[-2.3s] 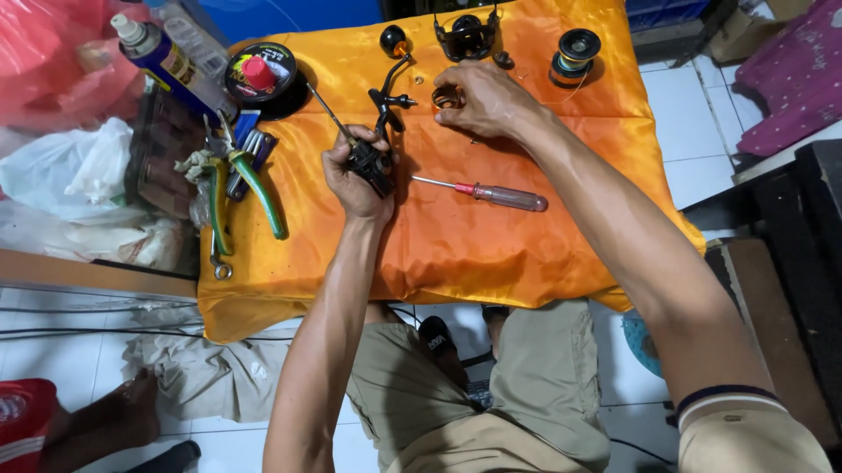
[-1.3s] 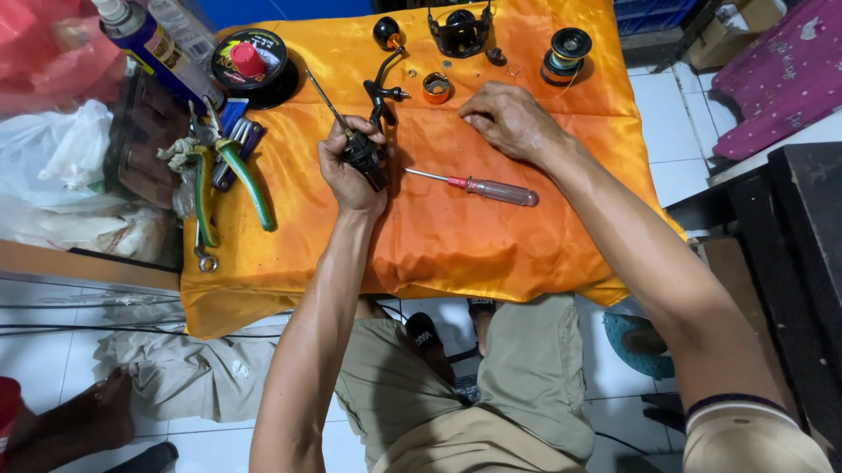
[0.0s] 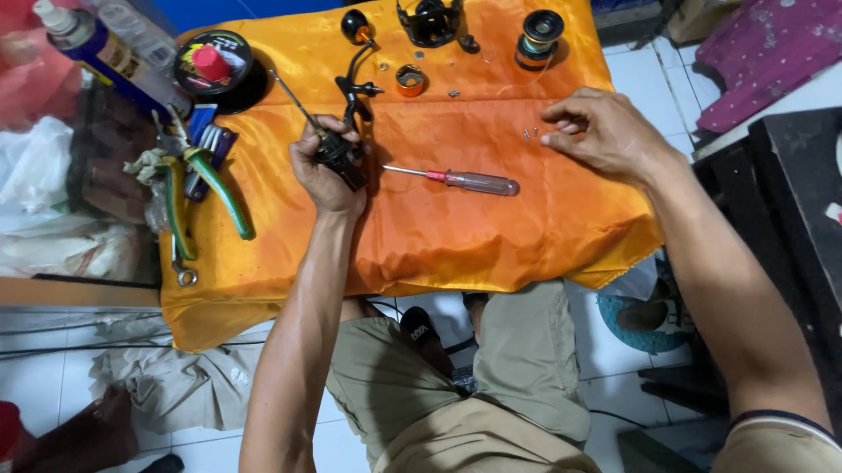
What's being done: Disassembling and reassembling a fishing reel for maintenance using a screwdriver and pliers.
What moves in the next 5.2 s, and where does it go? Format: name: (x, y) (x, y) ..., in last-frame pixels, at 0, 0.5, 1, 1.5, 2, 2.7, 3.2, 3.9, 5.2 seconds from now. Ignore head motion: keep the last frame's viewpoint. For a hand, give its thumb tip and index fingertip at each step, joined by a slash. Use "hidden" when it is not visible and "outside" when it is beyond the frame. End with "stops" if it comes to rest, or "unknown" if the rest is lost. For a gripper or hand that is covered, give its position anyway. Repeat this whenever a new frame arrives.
black fishing reel body with shaft: (339, 156) (338, 160) (337, 160) (331, 126) (375, 88) (380, 91) (393, 97) (355, 95) (390, 97)
tiny silver screws: (529, 133) (506, 121) hidden hidden hidden hidden hidden hidden (482, 90)
left hand: (310, 138)/(340, 130) (312, 141)/(338, 131) (307, 141)/(337, 135) (274, 99)/(314, 89) (344, 63)/(378, 24) (343, 70)/(387, 35) (372, 86)/(400, 50) (293, 64)/(356, 34) (387, 89)/(382, 31)
right hand: (541, 139)/(541, 117) (511, 123)/(504, 121) (494, 85)/(481, 83) (419, 97)/(422, 34) (424, 77)/(444, 11) (395, 128)/(403, 63) (392, 129)/(398, 76) (390, 136)/(405, 82) (396, 119)/(402, 80)

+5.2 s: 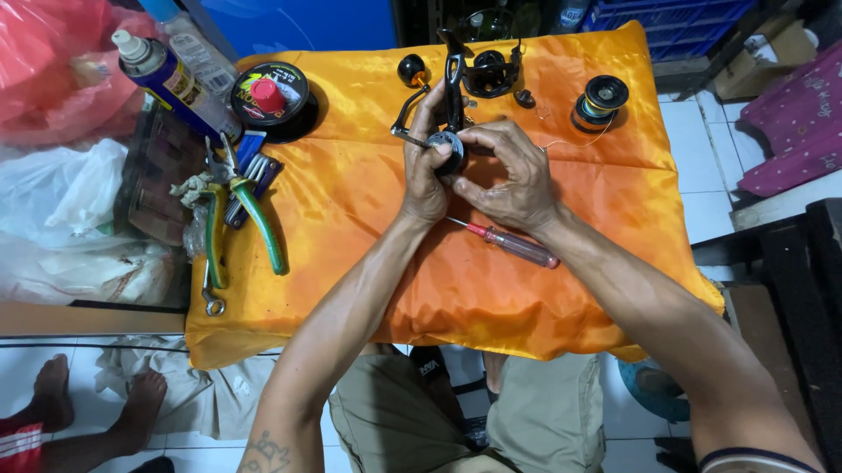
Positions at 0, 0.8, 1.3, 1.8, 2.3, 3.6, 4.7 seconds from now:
black fishing reel body with shaft: (446, 150) (403, 143) (411, 153) (412, 153) (416, 159) stops
red-handled screwdriver: (503, 239) (490, 236) (495, 185) (494, 172) (503, 174) (511, 171) (512, 168)
left hand: (446, 143)/(445, 83) (364, 114)/(405, 114) (356, 119)/(417, 131) (358, 124)/(421, 135) (372, 127)/(428, 145) (377, 130)/(432, 148) (374, 130)/(429, 142)
right hand: (449, 172)/(462, 136) (486, 257)/(505, 233) (502, 206)/(505, 172) (497, 188)/(499, 153) (500, 175)/(542, 204) (501, 179)/(565, 196) (503, 178)/(550, 178)

